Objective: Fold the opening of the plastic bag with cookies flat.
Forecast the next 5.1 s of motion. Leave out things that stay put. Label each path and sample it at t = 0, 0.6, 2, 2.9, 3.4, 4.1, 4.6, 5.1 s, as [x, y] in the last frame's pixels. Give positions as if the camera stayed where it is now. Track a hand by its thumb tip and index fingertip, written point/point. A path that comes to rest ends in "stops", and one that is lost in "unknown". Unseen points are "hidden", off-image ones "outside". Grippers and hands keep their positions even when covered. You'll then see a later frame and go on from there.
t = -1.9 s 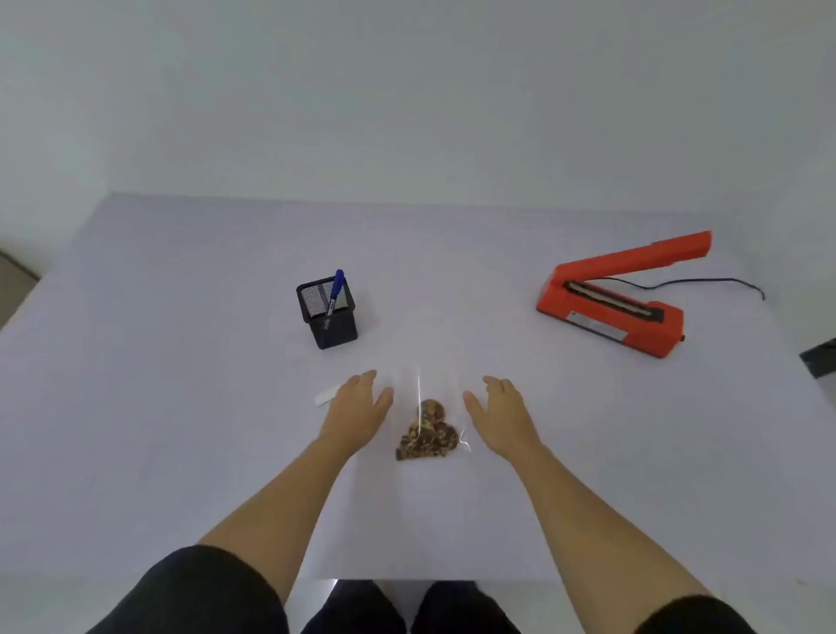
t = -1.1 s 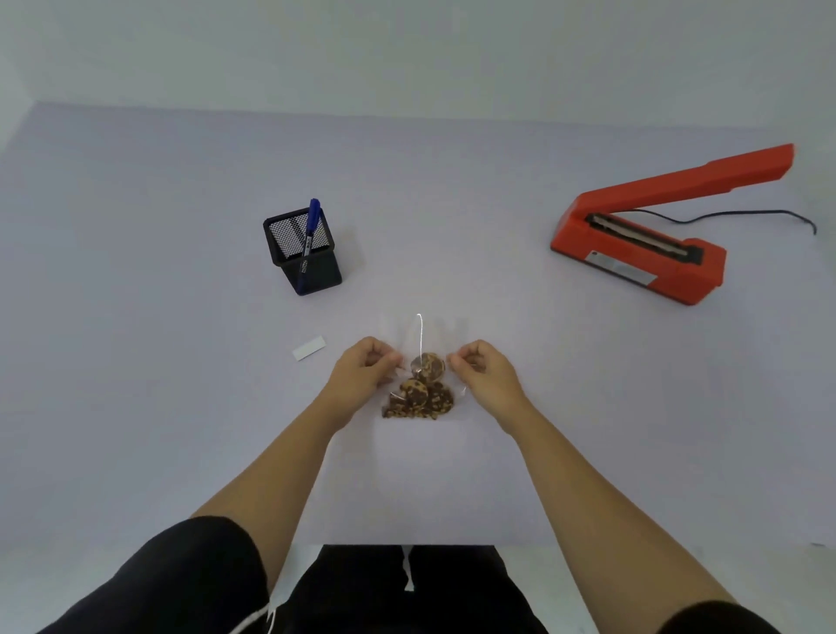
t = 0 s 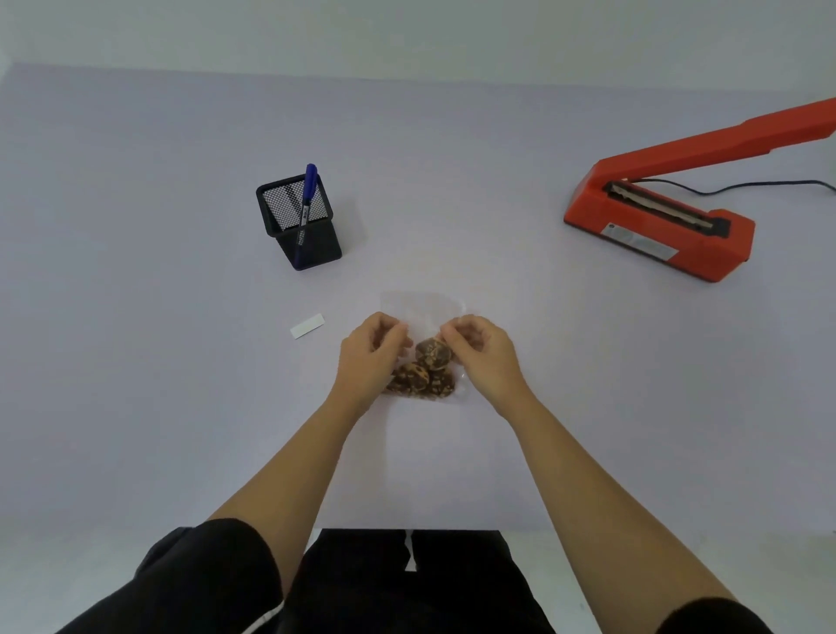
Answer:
clear plastic bag of cookies: [426, 353] [426, 354] [414, 370] stops
left hand: [408, 328]/[410, 337] [415, 352]/[412, 344] [396, 344]/[399, 344] [390, 339]/[402, 334] [412, 332]/[401, 338] [392, 341]/[402, 339] [393, 341]/[399, 312] [390, 338]/[404, 322]
right hand: [446, 330]/[443, 332] [445, 326]/[443, 330] [434, 345]/[434, 336] [432, 338]/[432, 333] [429, 334]/[430, 335] [453, 337]/[436, 336] [452, 337]/[436, 312] [458, 341]/[429, 321]

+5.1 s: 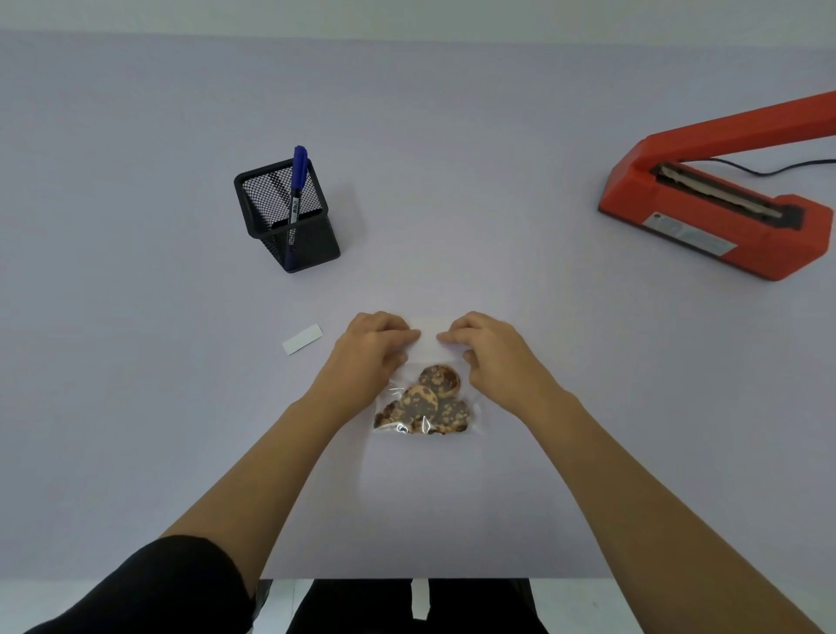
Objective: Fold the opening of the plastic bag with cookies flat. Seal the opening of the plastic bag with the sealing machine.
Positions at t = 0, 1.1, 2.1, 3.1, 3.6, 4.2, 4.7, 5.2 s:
clear plastic bag of cookies: [426, 382] [426, 385] [431, 383] [533, 340] [719, 295] [738, 259] [737, 239] [723, 239]
left hand: [398, 350]/[413, 330] [400, 341]/[408, 318] [409, 347]/[374, 323] [530, 305]/[535, 306] [703, 264]/[706, 268] [704, 211]/[717, 233] [709, 197]/[708, 215] [692, 192]/[704, 211]
right hand: [477, 353]/[443, 328] [445, 344]/[442, 342] [442, 344]/[478, 325] [574, 317]/[578, 318] [761, 283]/[763, 278] [790, 242]/[786, 234] [801, 226]/[826, 228] [791, 221]/[824, 225]

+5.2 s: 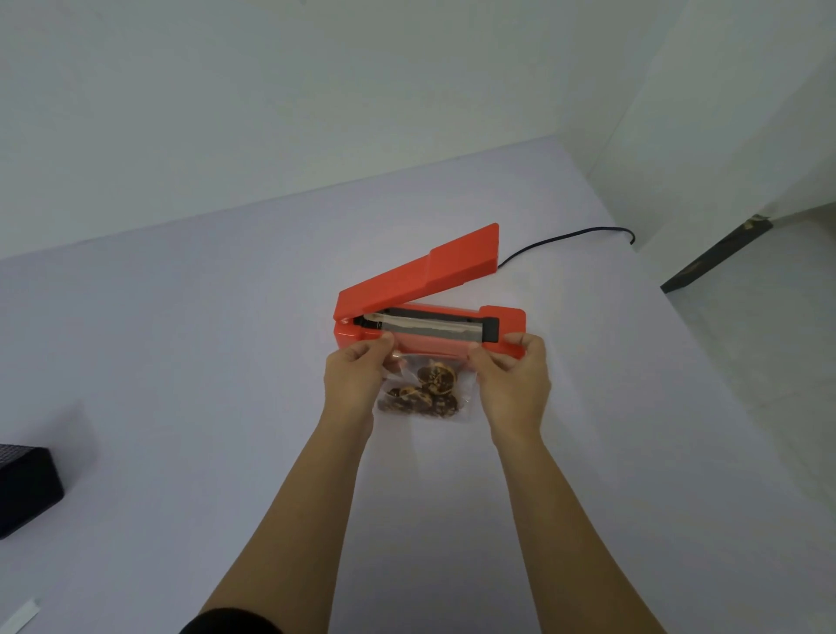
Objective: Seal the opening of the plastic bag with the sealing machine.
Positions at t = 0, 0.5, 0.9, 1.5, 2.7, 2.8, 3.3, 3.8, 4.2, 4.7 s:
right hand: [475, 340]/[506, 334] [476, 339]/[499, 330] [481, 337]/[500, 332] [530, 291]/[533, 289] [491, 322]/[496, 282] [489, 324]/[497, 283] [486, 325]/[497, 284] [487, 326]/[497, 284] [485, 326]/[499, 286] [492, 327]/[501, 285]

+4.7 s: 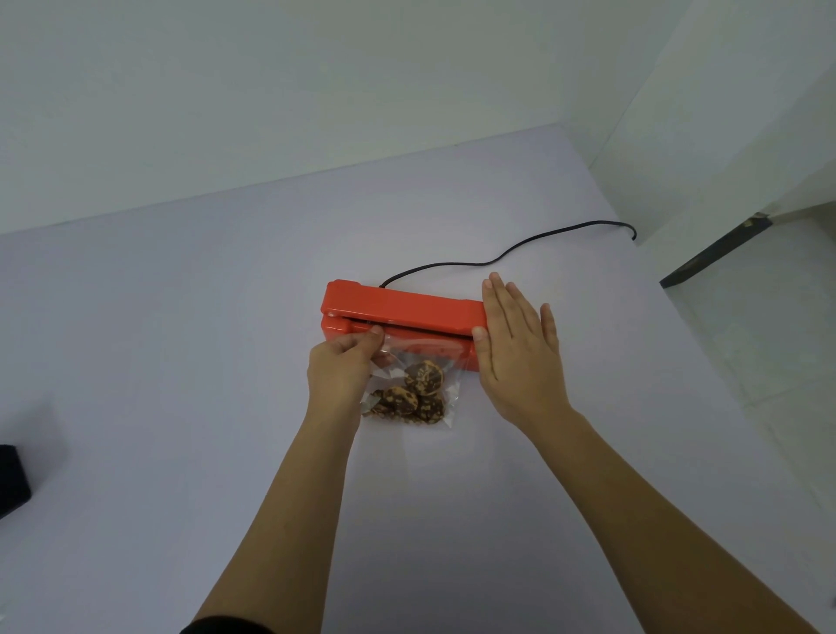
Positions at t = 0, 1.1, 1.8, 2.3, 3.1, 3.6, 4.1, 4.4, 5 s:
clear plastic bag of cookies: [413, 379] [406, 378] [408, 371] [420, 370] [419, 375] [434, 363] [381, 397] [310, 491] [218, 590]
red heat sealing machine: [418, 328] [415, 332] [421, 328] [418, 326] [415, 327] [416, 327] [421, 326] [432, 318] [432, 318]
left hand: [377, 328]/[387, 342] [372, 328]/[382, 341] [374, 323]/[378, 339] [361, 315]/[374, 324] [379, 318]/[386, 323] [409, 315]/[405, 320] [315, 331]/[330, 347] [225, 445]/[244, 449] [160, 543]/[156, 558]
right hand: [480, 324]/[492, 280] [405, 214]/[423, 168] [488, 378]/[505, 293] [474, 362]/[509, 284] [474, 359]/[510, 282] [474, 361]/[510, 284] [488, 357]/[527, 276] [352, 430]/[350, 418] [246, 512]/[258, 500]

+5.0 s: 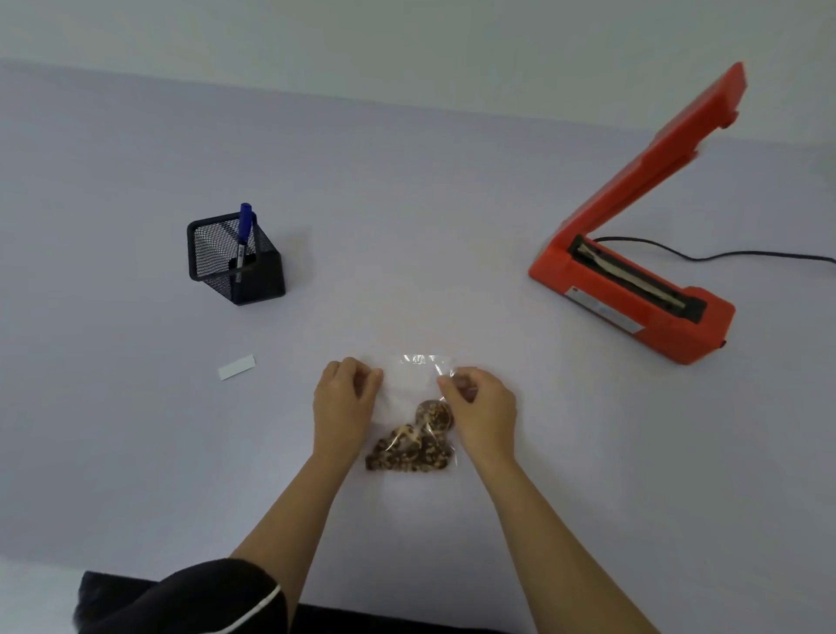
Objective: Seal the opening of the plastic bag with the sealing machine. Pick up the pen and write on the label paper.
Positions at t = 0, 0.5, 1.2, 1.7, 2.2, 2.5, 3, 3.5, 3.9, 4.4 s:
clear plastic bag of cookies: [413, 420] [381, 424] stops
blue marker pen: [242, 246] [242, 246] [239, 240] [236, 178] [309, 201] [307, 239] [339, 248] [302, 317] [300, 336] [289, 344]
small blue pen cap: hidden hidden hidden [160, 223] [228, 258] [231, 291] [160, 364] [131, 349] [142, 353] [142, 353]
left hand: [373, 369]/[367, 378] [241, 328]/[253, 328] [183, 250]/[199, 278] [179, 239]/[186, 218] [216, 255]/[232, 270] [214, 294]/[217, 331] [156, 367]/[167, 384] [136, 353]/[134, 354] [136, 360]/[128, 339] [223, 372]/[230, 361]
right hand: [442, 377]/[448, 373] [422, 310]/[421, 296] [226, 212]/[225, 201] [236, 118]/[233, 96] [268, 166]/[241, 218] [285, 206]/[251, 248] [302, 222]/[288, 262] [239, 290]/[242, 326] [234, 315]/[238, 347] [228, 324]/[234, 354]

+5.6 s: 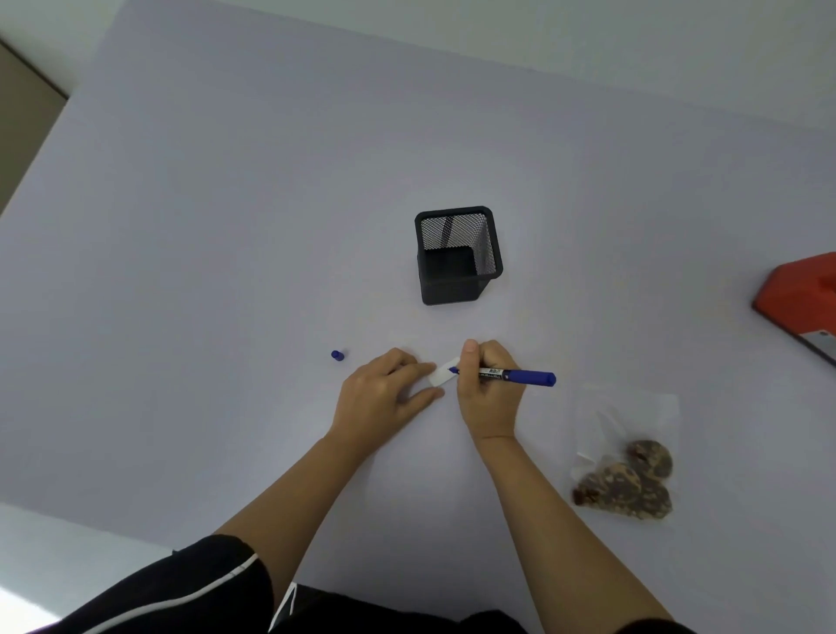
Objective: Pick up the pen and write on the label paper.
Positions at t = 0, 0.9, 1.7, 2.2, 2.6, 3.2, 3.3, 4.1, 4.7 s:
blue marker pen: [502, 375] [490, 380] [485, 376] stops
left hand: [439, 386]/[429, 363] [421, 372]/[417, 355] [425, 377]/[425, 362] stops
right hand: [471, 340]/[466, 369] [461, 345]/[460, 376] [458, 346]/[459, 377] stops

